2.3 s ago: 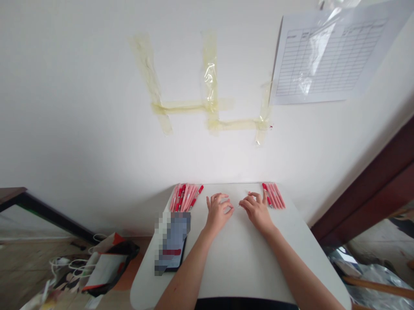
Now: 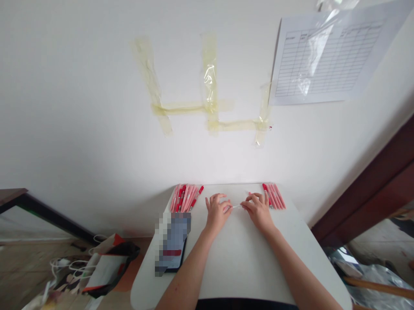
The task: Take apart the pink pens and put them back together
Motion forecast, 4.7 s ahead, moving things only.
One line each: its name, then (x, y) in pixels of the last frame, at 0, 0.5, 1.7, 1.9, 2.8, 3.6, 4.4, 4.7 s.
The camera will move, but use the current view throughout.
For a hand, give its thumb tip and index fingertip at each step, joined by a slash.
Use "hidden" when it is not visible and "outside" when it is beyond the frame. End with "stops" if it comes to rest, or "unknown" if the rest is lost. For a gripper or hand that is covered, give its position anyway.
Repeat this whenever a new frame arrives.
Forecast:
white pen ink refill: (236, 207) (243, 200) (241, 203) (241, 204) (241, 204) (227, 195) stops
left hand: (231, 209)/(232, 208) (227, 210)/(226, 204) (228, 208)/(228, 205) (230, 208)/(230, 206) (231, 209)/(231, 209) (222, 206)/(222, 207) stops
right hand: (244, 205)/(241, 204) (251, 201)/(249, 200) (248, 203)/(246, 201) (247, 204)/(244, 202) (249, 201)/(247, 200) (256, 199)/(255, 196) (250, 203)/(253, 204) (245, 206)/(250, 209)

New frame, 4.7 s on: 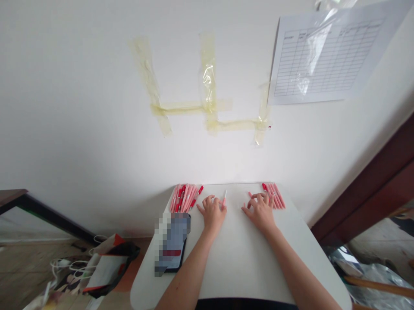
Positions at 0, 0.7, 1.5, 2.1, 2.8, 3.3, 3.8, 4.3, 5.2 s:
pink pen rear barrel with red clip: (251, 196) (251, 196) (251, 196) (251, 196) (251, 196) (251, 196) (251, 196) (251, 196) (243, 204)
small pink pen clicker: (245, 206) (244, 204) (242, 204) (238, 207) (238, 207) (238, 210) (238, 207) (257, 195) (261, 193)
left hand: (223, 207)/(222, 205) (233, 208)/(238, 205) (232, 208)/(232, 207) (231, 208)/(232, 207) (231, 209)/(232, 208) (234, 210)/(235, 210) (236, 209)/(237, 209) (239, 204)/(243, 199) (244, 202)/(241, 206)
right hand: (245, 206)/(250, 208) (246, 205)/(249, 205) (246, 205)/(247, 204) (242, 208)/(243, 207) (242, 209)/(242, 208) (240, 209)/(240, 209) (241, 208)/(239, 208) (258, 197)/(258, 196) (265, 195)/(264, 194)

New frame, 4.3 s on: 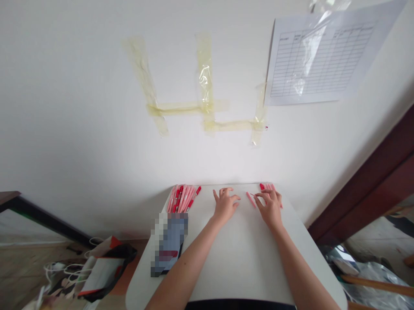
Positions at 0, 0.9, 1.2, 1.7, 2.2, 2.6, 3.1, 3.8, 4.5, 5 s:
pink pen rear barrel with red clip: (251, 200) (240, 204) (240, 209) (242, 212) (236, 208) stops
small pink pen clicker: (254, 195) (259, 193) (258, 194) (259, 193) (251, 197) (245, 202) (244, 203) hidden hidden hidden
left hand: (237, 205)/(241, 200) (242, 202)/(239, 206) (240, 205)/(239, 203) (241, 210)/(243, 212) (238, 209)/(237, 207) (237, 211)/(236, 208) (237, 211)/(237, 208) (238, 212)/(238, 208) (233, 211)/(234, 207) (233, 211)/(233, 207)
right hand: (256, 197)/(256, 196) (262, 195)/(262, 194) (262, 195)/(262, 195) (262, 195)/(261, 195) (254, 200)/(253, 198) (249, 204)/(248, 203) (247, 205)/(244, 203) stops

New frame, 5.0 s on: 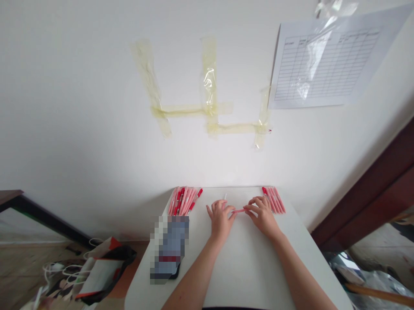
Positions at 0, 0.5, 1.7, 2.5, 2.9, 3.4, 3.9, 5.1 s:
pink pen front barrel: hidden (223, 205) (224, 206) (223, 205) (224, 205) (229, 207) stops
pink pen rear barrel with red clip: (240, 211) (246, 205) (246, 207) (246, 208) (248, 204) (244, 207) stops
white pen ink refill: (226, 196) (225, 197) (231, 201) (233, 203) (235, 203) (236, 207) hidden hidden
left hand: (235, 214)/(235, 210) (225, 212)/(224, 205) (221, 209)/(222, 208) (218, 208)/(221, 206) (220, 207)/(223, 206) (225, 210)/(228, 207) (228, 210)/(230, 210) (225, 209)/(228, 207)

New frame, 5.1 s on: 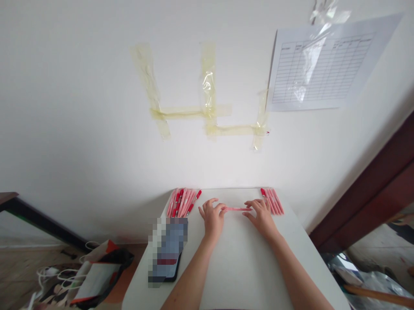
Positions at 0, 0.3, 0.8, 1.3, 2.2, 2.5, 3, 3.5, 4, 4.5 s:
right hand: (246, 210)/(245, 206) (247, 209)/(246, 208) (246, 209)/(246, 207) (247, 209)/(247, 208) (248, 207)/(248, 208) (249, 207)/(249, 214) (251, 205)/(250, 209) (251, 205)/(250, 206) (251, 206)/(250, 209) (252, 203)/(254, 203)

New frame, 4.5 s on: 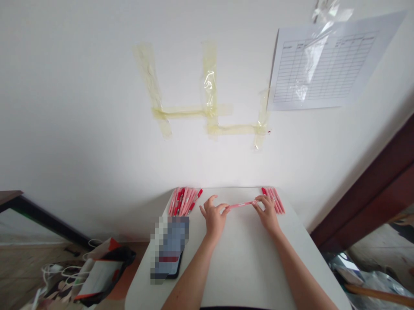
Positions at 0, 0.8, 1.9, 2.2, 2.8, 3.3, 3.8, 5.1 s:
pink pen front barrel: (231, 207) (256, 217) (255, 216) (255, 215) (255, 215) (257, 211) hidden hidden
pink pen rear barrel with red clip: (246, 203) (264, 204) (266, 207) (266, 207) (266, 205) (265, 200) (263, 190) hidden
left hand: (228, 209)/(229, 207) (233, 214)/(233, 210) stops
right hand: (253, 202)/(254, 202) (269, 195)/(264, 196) (276, 198)/(274, 204) (274, 198)/(274, 204) (272, 199)/(270, 199) (263, 200)/(265, 191) (261, 194)/(262, 191) (264, 199)/(260, 200)

